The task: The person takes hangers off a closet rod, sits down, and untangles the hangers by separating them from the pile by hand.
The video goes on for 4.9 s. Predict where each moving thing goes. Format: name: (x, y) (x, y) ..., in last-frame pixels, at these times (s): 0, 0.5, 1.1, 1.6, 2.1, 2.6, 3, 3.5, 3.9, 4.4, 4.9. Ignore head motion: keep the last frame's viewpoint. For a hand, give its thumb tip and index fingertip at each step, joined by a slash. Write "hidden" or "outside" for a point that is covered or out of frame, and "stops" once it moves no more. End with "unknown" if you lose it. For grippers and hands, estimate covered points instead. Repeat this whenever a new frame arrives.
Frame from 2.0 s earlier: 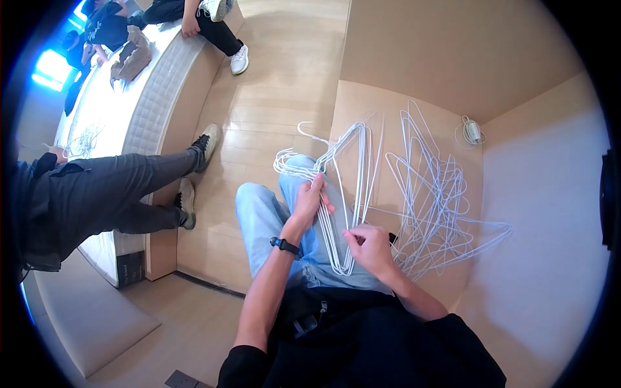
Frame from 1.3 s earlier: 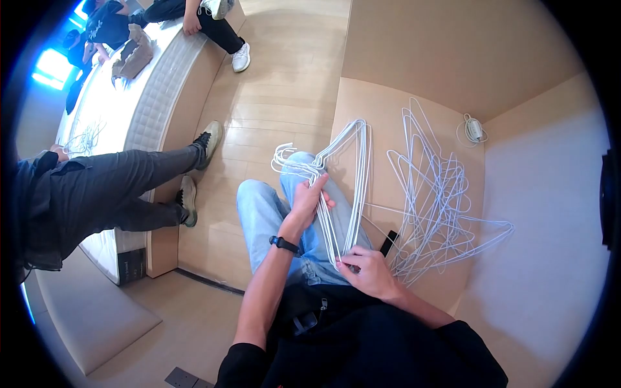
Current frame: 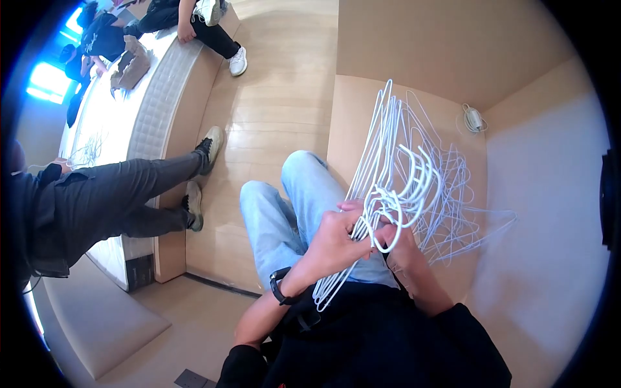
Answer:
stacked bunch of white wire hangers: (374, 199) (376, 199) (379, 195) (371, 194) (366, 194) (361, 185) (339, 189) (333, 195) (337, 183) (330, 179) (330, 181)
white wire hanger: hidden hidden (334, 202) (336, 184) (340, 184) hidden hidden hidden hidden hidden hidden
white wire hanger: hidden hidden hidden hidden hidden hidden hidden hidden hidden (450, 195) (474, 203)
left hand: (383, 234)/(379, 229) (371, 238)/(374, 234) (346, 200)/(352, 205) (346, 207)/(358, 186) (359, 226)/(355, 190) (371, 228)/(369, 197) (362, 200)/(362, 177) (326, 173)/(335, 186) (332, 167)/(333, 182) stops
right hand: (376, 229)/(352, 209) (361, 221)/(349, 190) (355, 223)/(350, 202) (360, 216)/(354, 200) (348, 232)/(342, 211) (347, 225)/(340, 206) (329, 241)/(325, 226) (364, 227)/(362, 223) (445, 226)/(448, 222) (438, 220)/(437, 221) (460, 218)/(457, 219)

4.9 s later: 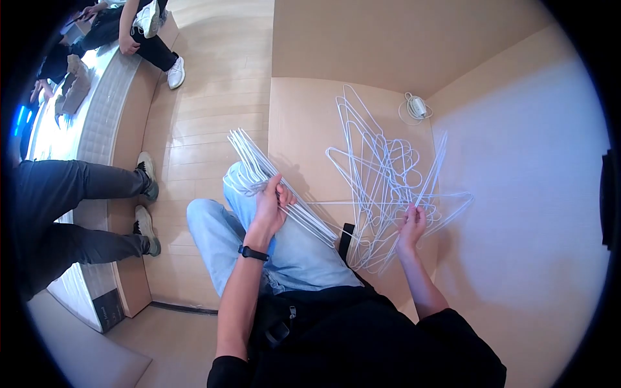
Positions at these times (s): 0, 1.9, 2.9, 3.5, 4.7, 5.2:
white wire hanger: (426, 189) (462, 182) (488, 150) (441, 132) (329, 183) (353, 172)
tangled pile of white wire hangers: (384, 180) (376, 181) (377, 180) (376, 178) (371, 173) (371, 173)
right hand: (414, 206)/(411, 207) (470, 190)/(465, 188) (496, 177)/(490, 168) (438, 184)/(428, 182) (345, 177)/(333, 174) (366, 173)/(357, 167)

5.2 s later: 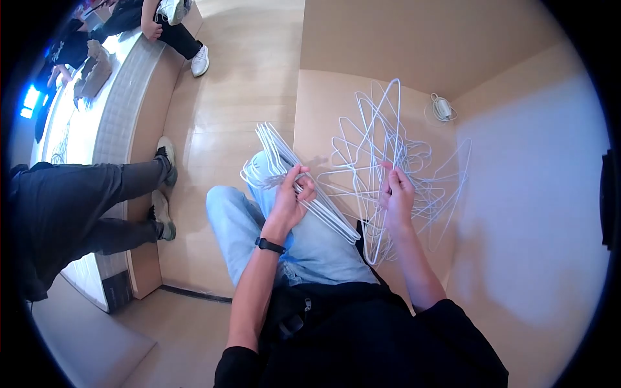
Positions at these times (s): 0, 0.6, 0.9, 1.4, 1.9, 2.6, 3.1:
stacked bunch of white wire hangers: (296, 184) (290, 201) stops
white wire hanger: (378, 170) (315, 175) (301, 197) hidden hidden hidden hidden
left hand: (296, 166)/(308, 169) (250, 190)/(287, 182) (240, 197)/(280, 185) (272, 207)/(278, 196) (265, 195)/(273, 209) (270, 198)/(267, 214) (272, 198)/(265, 214)
right hand: (391, 171)/(382, 165) (348, 165)/(332, 164) (322, 182)/(314, 180) (310, 181)/(309, 173) (310, 191)/(308, 176) (310, 200)/(304, 176) (384, 193)/(389, 180)

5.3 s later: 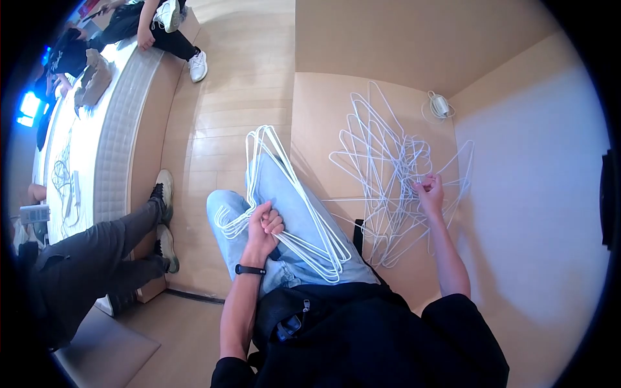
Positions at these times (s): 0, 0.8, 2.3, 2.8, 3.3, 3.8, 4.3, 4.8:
white wire hanger: (410, 189) (416, 173) (440, 154) (443, 176) (436, 167) (439, 171) (435, 171) (414, 170)
right hand: (416, 183)/(426, 178) (428, 169)/(429, 168) (463, 163)/(463, 181) (460, 180)/(454, 171) (459, 187)/(459, 175) (459, 180)/(451, 172) (456, 177)/(440, 179) (433, 177)/(418, 182)

